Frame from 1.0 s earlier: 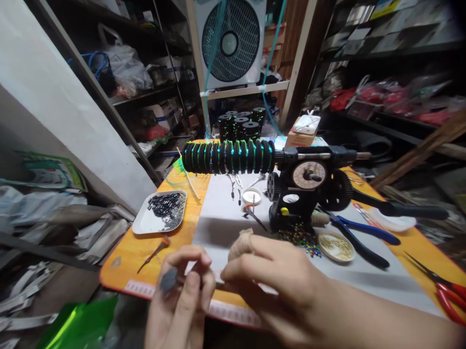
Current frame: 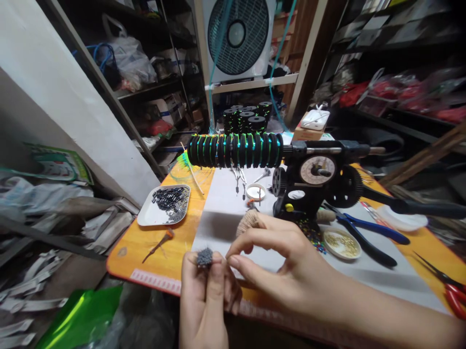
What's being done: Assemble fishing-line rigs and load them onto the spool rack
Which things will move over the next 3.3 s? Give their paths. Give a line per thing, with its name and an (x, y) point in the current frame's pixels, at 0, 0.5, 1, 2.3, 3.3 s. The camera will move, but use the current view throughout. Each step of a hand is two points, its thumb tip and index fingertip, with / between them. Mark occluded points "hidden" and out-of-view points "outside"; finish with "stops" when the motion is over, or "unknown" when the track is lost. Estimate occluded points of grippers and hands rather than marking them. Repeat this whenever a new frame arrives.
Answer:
bunch of gray line stoppers: (205, 257) (208, 254) (199, 255) (195, 292) hidden
left hand: (221, 256)/(218, 271) (224, 256)/(223, 273) (216, 258)/(216, 275) (224, 273)/(215, 281) unknown
right hand: (236, 254)/(234, 265) (235, 248)/(235, 261) (230, 265)/(226, 271) (244, 274)/(227, 267) (242, 318)/(269, 333)

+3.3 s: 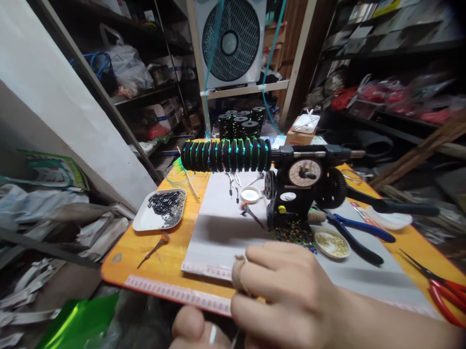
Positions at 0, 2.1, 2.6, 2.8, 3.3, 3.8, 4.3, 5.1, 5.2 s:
bunch of gray line stoppers: hidden hidden hidden (160, 276) (111, 264) (145, 253) (172, 332) (162, 348) outside
bunch of orange line stoppers: (162, 241) (162, 241) (162, 241) (162, 241) (162, 241) (161, 245) (192, 311) (182, 331) (180, 334)
right hand: (229, 316)/(257, 330) (267, 180)/(253, 174) (251, 213)/(253, 214) (245, 286)/(252, 288) (225, 324)/(224, 327) (206, 336)/(196, 335) (201, 324)/(192, 334) (216, 338)/(201, 344) (217, 338)/(203, 345)

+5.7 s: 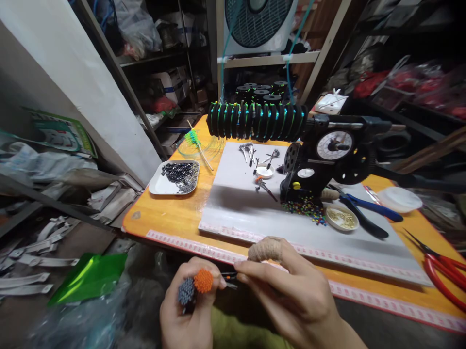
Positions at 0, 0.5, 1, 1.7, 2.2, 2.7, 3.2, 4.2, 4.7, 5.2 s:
bunch of gray line stoppers: (186, 292) (181, 287) (128, 253) (203, 251) (224, 262) (209, 262) (210, 270) (141, 184) (154, 189) (167, 194)
bunch of orange line stoppers: (203, 280) (196, 281) (145, 237) (183, 205) stops
left hand: (210, 274)/(212, 289) (215, 274)/(215, 285) (160, 232)/(153, 238) (208, 252)/(217, 251) (231, 269)/(220, 253) (224, 262)/(220, 282) (223, 271)/(217, 295) (158, 185)/(155, 191) (199, 175)/(194, 176) (199, 174)/(195, 173)
right hand: (250, 273)/(238, 275) (245, 280)/(234, 282) (262, 259)/(255, 261) (242, 252)/(235, 257) (245, 262)/(236, 264) (252, 265)/(244, 266) (257, 273)/(246, 275) (259, 240)/(253, 243) (258, 234)/(257, 239) (262, 238)/(261, 245)

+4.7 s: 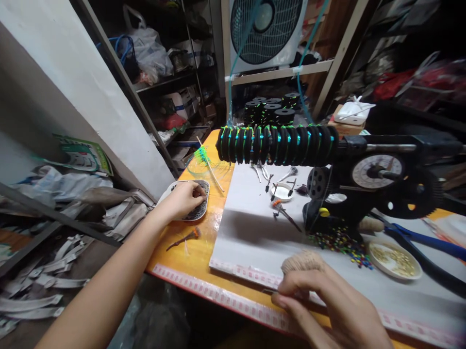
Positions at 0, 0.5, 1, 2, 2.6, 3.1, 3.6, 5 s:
bunch of gray line stoppers: (159, 227) (173, 233) (187, 239) (204, 326) (189, 338) (190, 345) outside hidden
left hand: (209, 197)/(204, 198) (209, 196)/(205, 195) (218, 244)/(213, 248) outside (264, 346)/outside (267, 348)/outside (256, 343)/outside unknown
right hand: (285, 291)/(286, 302) (291, 298)/(292, 314) (283, 313)/(274, 319) outside outside outside outside (313, 224)/(302, 224)

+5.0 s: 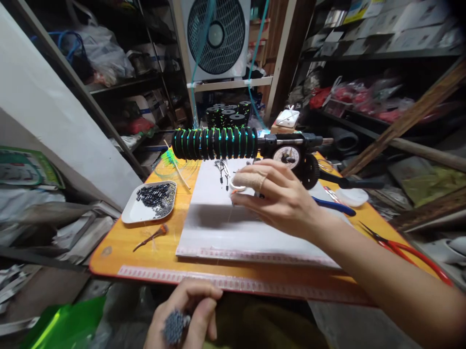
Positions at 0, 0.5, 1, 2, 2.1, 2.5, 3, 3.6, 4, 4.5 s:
bunch of gray line stoppers: hidden hidden hidden (187, 270) (179, 268) (181, 267) (191, 265) (128, 234) (147, 248) (190, 296)
bunch of orange line stoppers: (159, 232) (159, 232) (159, 232) (159, 232) (159, 232) (159, 232) (159, 232) (159, 232) (170, 237) (210, 260)
right hand: (242, 198)/(235, 200) (257, 201)/(236, 198) (226, 286)/(220, 294) (223, 269)/(218, 273) (221, 271)/(215, 275) (223, 276)/(214, 278) (223, 274)/(214, 274) (228, 264)/(229, 271) (220, 265)/(217, 270) (222, 259)/(216, 262)

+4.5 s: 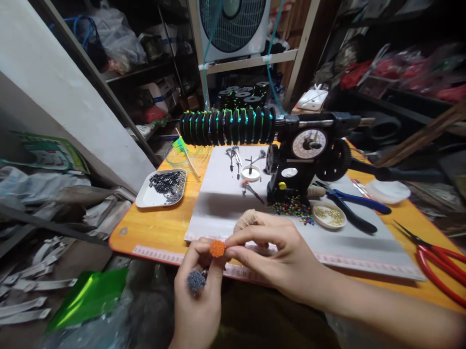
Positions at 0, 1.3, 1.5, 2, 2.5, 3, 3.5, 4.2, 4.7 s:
bunch of gray line stoppers: (196, 281) (171, 306) (176, 305) (159, 306) (104, 260) (192, 247) (218, 244) (196, 244) (201, 242)
bunch of orange line stoppers: (217, 249) (196, 265) (200, 265) (182, 273) (127, 230) (165, 218) stops
left hand: (225, 247)/(223, 258) (205, 256)/(205, 267) (207, 257)/(208, 266) (201, 263)/(202, 275) (141, 229)/(132, 232) (190, 247)/(200, 235) (225, 252)/(221, 244) (205, 249)/(208, 267) (209, 249)/(212, 262)
right hand: (229, 250)/(223, 252) (230, 272)/(222, 273) (231, 264)/(224, 268) (233, 265)/(229, 271) (239, 254)/(240, 261) (231, 252)/(224, 255) (230, 246)/(224, 247) (232, 252)/(228, 257) (234, 255)/(226, 257)

